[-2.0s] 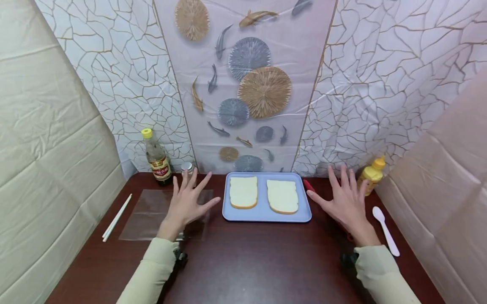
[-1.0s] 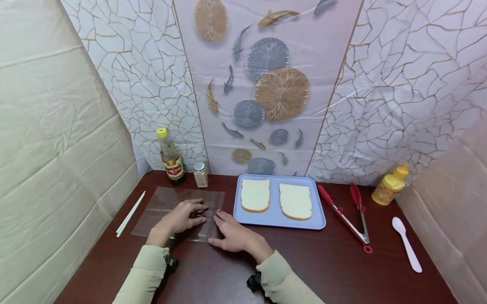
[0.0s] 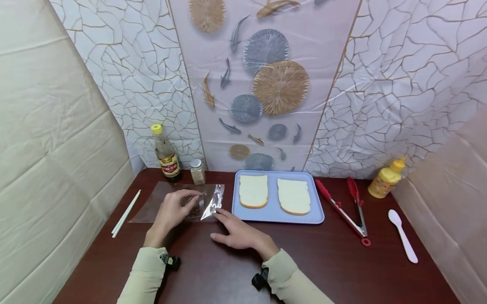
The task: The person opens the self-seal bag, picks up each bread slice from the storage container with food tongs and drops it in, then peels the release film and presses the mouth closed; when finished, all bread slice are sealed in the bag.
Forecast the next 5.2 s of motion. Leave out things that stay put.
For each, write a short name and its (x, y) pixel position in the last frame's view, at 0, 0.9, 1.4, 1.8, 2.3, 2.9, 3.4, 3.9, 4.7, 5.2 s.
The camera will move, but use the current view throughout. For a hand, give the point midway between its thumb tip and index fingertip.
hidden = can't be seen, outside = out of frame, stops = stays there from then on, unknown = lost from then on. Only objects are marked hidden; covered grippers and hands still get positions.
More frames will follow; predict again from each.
red and steel food tongs: (349, 211) (349, 211) (362, 217) (364, 234) (351, 237) (315, 244) (315, 237) (320, 225) (297, 216) (262, 217)
white bread slice: (294, 196) (294, 196) (294, 196) (294, 196) (294, 196) (294, 196) (294, 196) (296, 192) (265, 189) (233, 200)
right hand: (218, 222) (354, 200) (355, 211) (354, 214) (333, 208) (308, 219) (311, 221) (321, 215) (304, 207) (273, 209)

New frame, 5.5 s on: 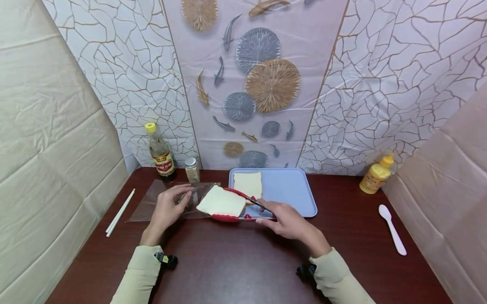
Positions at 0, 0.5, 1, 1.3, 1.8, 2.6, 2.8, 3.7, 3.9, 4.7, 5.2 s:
red and steel food tongs: (248, 209) (241, 210) (226, 208) (222, 208) (215, 207) (206, 206) (205, 202) (202, 207) stops
white bread slice: (221, 203) (213, 204) (203, 203) (199, 204) (193, 204) (183, 201) (179, 196) (175, 201) stops
left hand: (198, 189) (199, 192) (200, 193) (200, 193) (203, 194) (203, 193) (204, 194) (205, 197) (203, 197) (209, 201) (208, 199)
right hand: (261, 209) (251, 208) (238, 205) (233, 205) (227, 205) (216, 203) (216, 202) (212, 205) stops

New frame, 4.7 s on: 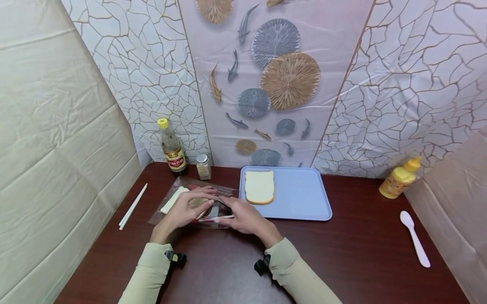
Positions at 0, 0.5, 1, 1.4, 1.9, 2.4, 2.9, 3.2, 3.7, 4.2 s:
red and steel food tongs: (215, 209) (216, 208) (217, 205) (224, 204) (251, 211) (269, 199) (288, 200) (300, 205) (290, 199) (288, 197)
white bread slice: (259, 187) (259, 187) (259, 187) (259, 187) (259, 187) (259, 187) (266, 184) (271, 185) (271, 185) (266, 186)
left hand: (220, 200) (219, 198) (219, 196) (216, 191) stops
right hand: (222, 207) (222, 206) (225, 205) (235, 206) (260, 212) (280, 201) (298, 203) (310, 207) (300, 202) (300, 201)

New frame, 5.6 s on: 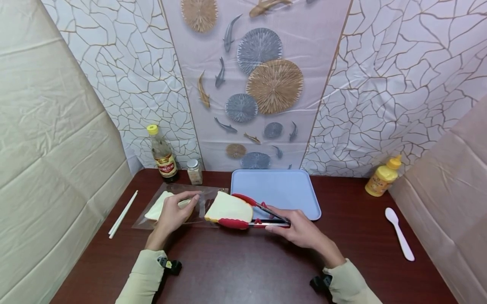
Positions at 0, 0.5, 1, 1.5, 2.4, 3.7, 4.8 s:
red and steel food tongs: (257, 215) (250, 212) (235, 210) (233, 204) (229, 211) (209, 209) (223, 209)
white bread slice: (230, 209) (224, 207) (210, 206) (208, 199) (205, 206) (175, 204) (166, 205)
right hand: (270, 215) (261, 213) (246, 209) (244, 206) (242, 210) (216, 207) (236, 210)

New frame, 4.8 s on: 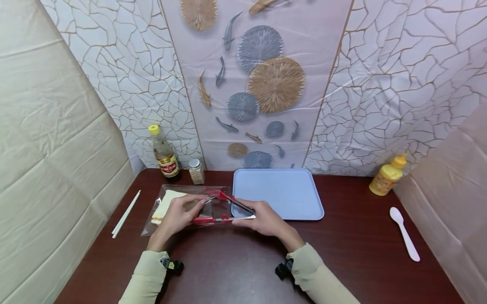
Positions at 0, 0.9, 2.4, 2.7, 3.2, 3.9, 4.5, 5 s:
red and steel food tongs: (224, 209) (325, 202) (353, 210) (352, 214) stops
left hand: (212, 199) (208, 200) (207, 201) (213, 192) (222, 185) (221, 188) stops
right hand: (238, 209) (335, 206) (358, 208) (315, 191) (232, 197) (223, 189) stops

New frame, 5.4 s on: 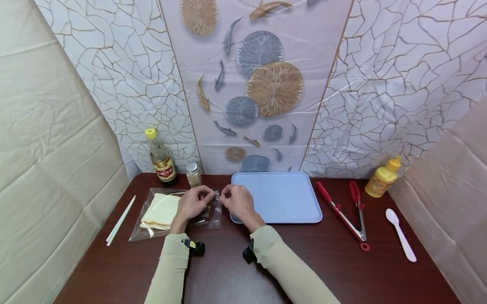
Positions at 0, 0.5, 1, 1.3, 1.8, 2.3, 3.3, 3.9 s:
thin clear release film strip: hidden hidden hidden hidden (217, 210) (216, 209) (230, 206) (252, 230)
right hand: (227, 195) (220, 194) (221, 195) (221, 198) (220, 193) (221, 194) (249, 207) (288, 232)

